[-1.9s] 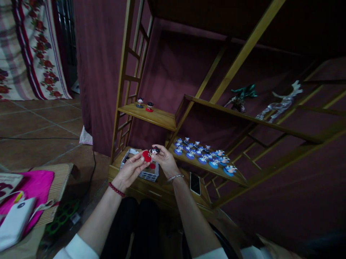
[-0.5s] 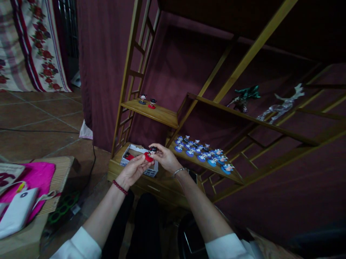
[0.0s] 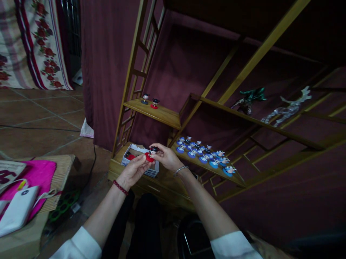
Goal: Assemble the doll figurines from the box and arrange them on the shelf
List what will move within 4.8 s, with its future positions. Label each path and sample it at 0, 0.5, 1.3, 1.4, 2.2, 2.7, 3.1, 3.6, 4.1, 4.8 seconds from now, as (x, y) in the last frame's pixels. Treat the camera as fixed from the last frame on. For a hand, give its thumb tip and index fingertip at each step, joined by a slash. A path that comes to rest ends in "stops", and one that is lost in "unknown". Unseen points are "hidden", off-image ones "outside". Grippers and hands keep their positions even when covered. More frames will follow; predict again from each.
doll figurine with black hair buns: (153, 151) (151, 151) (152, 153) (152, 153) (152, 153) (152, 154) (152, 151) (152, 149) (153, 143) (156, 135)
round red figurine base: (149, 157) (148, 157) (147, 159) (147, 159) (148, 158) (148, 160) (148, 156) (149, 154) (150, 149) (153, 140)
left hand: (147, 157)/(151, 156) (146, 157)/(148, 154) (147, 160)/(148, 157) (147, 160)/(148, 156) (147, 160)/(148, 155) (147, 160)/(149, 161) (147, 157)/(150, 154) (148, 155)/(149, 151) (149, 150)/(151, 146) (152, 139)/(153, 136)
right hand: (151, 156)/(149, 148) (149, 156)/(148, 148) (149, 159)/(148, 150) (148, 158)/(148, 150) (148, 158)/(149, 150) (149, 160)/(148, 152) (150, 156)/(149, 144) (151, 155)/(150, 146) (152, 153)/(153, 146) (154, 143)/(155, 136)

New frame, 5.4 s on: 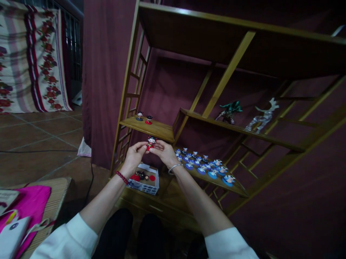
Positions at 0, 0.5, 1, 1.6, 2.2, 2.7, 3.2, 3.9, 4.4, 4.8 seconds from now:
doll figurine with black hair buns: (151, 142) (156, 129) (158, 124) (159, 123) stops
round red figurine base: (149, 148) (153, 133) (155, 128) (157, 127) stops
left hand: (149, 147)/(149, 143) (153, 136)/(153, 131) (154, 131)/(157, 127) (156, 130)/(154, 128) (155, 126)/(153, 125) stops
right hand: (149, 150)/(151, 142) (153, 137)/(156, 131) (155, 130)/(160, 122) (156, 128)/(160, 121) (157, 126)/(162, 120) (156, 127)/(163, 119) (156, 127)/(160, 121) stops

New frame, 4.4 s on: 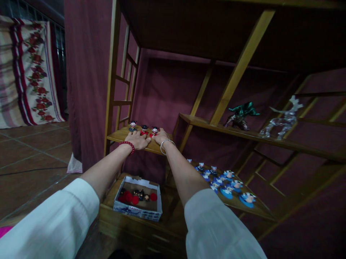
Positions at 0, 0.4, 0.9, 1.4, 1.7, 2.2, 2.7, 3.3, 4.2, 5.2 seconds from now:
left hand: (152, 139)/(147, 136) (152, 139)/(147, 136) (152, 138)/(148, 136) (152, 138)/(148, 136) (152, 138)/(147, 136) (150, 137)/(145, 138) (148, 137)/(143, 138) (144, 142)/(143, 144) (140, 168)/(141, 152) (139, 205)/(136, 210)
right hand: (150, 137)/(155, 131) (150, 137)/(155, 131) (151, 137)/(156, 131) (151, 136)/(155, 131) (151, 136)/(156, 131) (151, 136)/(156, 131) (152, 137)/(157, 131) (157, 139)/(158, 134) (143, 173)/(137, 171) (143, 203)/(139, 200)

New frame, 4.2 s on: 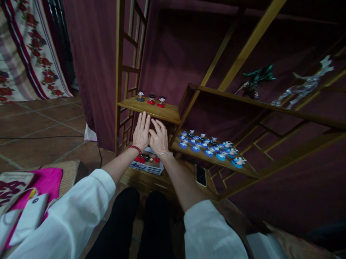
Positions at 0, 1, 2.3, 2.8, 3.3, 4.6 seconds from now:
left hand: (149, 131)/(150, 117) (146, 162)/(144, 166) (143, 159)/(142, 160) (139, 156)/(140, 157) (135, 148)/(136, 147) (138, 149)/(138, 147)
right hand: (151, 134)/(146, 132) (149, 161)/(147, 160) (147, 160)/(145, 157) (149, 159)/(148, 158) (150, 160)/(148, 158) (148, 159)/(146, 154)

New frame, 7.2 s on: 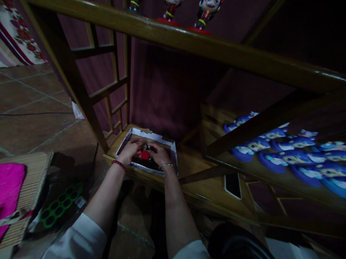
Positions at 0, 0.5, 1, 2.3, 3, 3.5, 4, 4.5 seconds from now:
small black-haired doll figurine: (150, 149) (146, 148) (146, 147) (146, 150) (146, 147) (143, 147) (142, 148) (140, 146)
left hand: (144, 142)/(144, 141) (143, 148)/(145, 144) (146, 150)/(148, 142) (145, 152)/(148, 146) (143, 151)/(147, 147) (139, 149)/(144, 145) (139, 150)/(141, 148) (137, 148)/(141, 145)
right hand: (150, 151)/(147, 145) (147, 152)/(143, 144) (148, 150)/(147, 139) (147, 153)/(147, 147) (147, 150)/(145, 144) (143, 149)/(144, 145) (141, 150)/(141, 147) (139, 146)/(139, 143)

